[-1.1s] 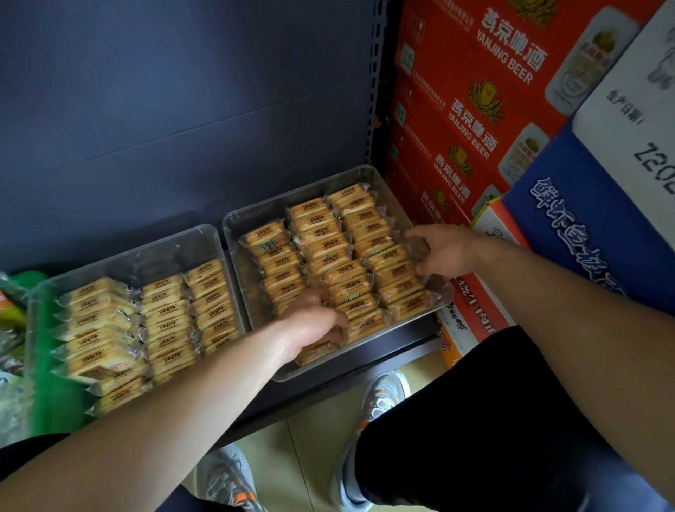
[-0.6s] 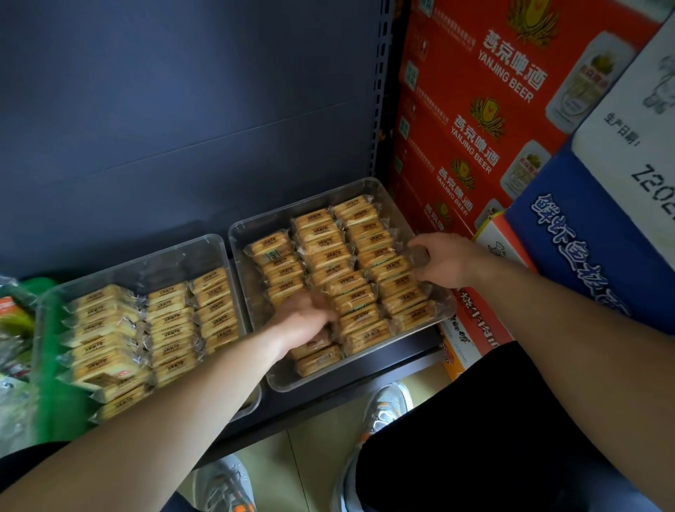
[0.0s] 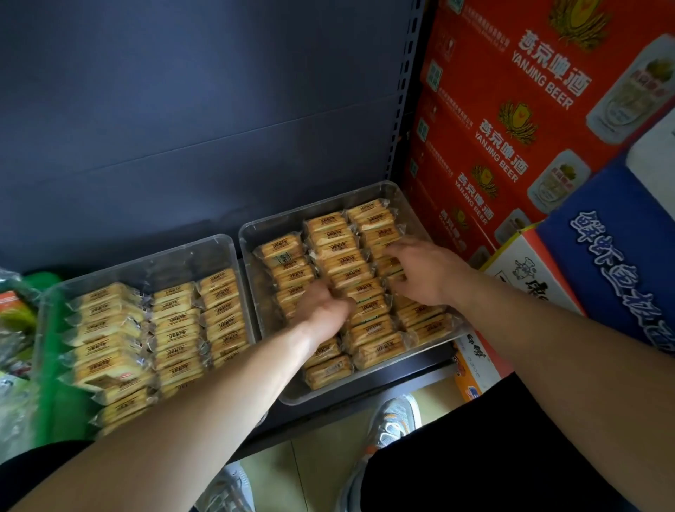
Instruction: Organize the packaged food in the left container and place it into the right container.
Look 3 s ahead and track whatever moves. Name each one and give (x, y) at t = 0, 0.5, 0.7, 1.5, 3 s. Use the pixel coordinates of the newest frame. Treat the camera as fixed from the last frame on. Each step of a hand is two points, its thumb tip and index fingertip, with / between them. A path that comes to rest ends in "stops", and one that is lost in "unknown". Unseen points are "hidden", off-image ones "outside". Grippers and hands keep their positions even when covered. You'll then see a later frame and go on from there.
left hand: (354, 301)/(348, 288) (306, 272)/(291, 243) (284, 274)/(284, 242) (287, 269)/(285, 238) (321, 372)/(317, 305)
right hand: (388, 282)/(380, 253) (347, 276)/(333, 243) (323, 269)/(317, 221) (325, 271)/(319, 224) (351, 289)/(345, 238)

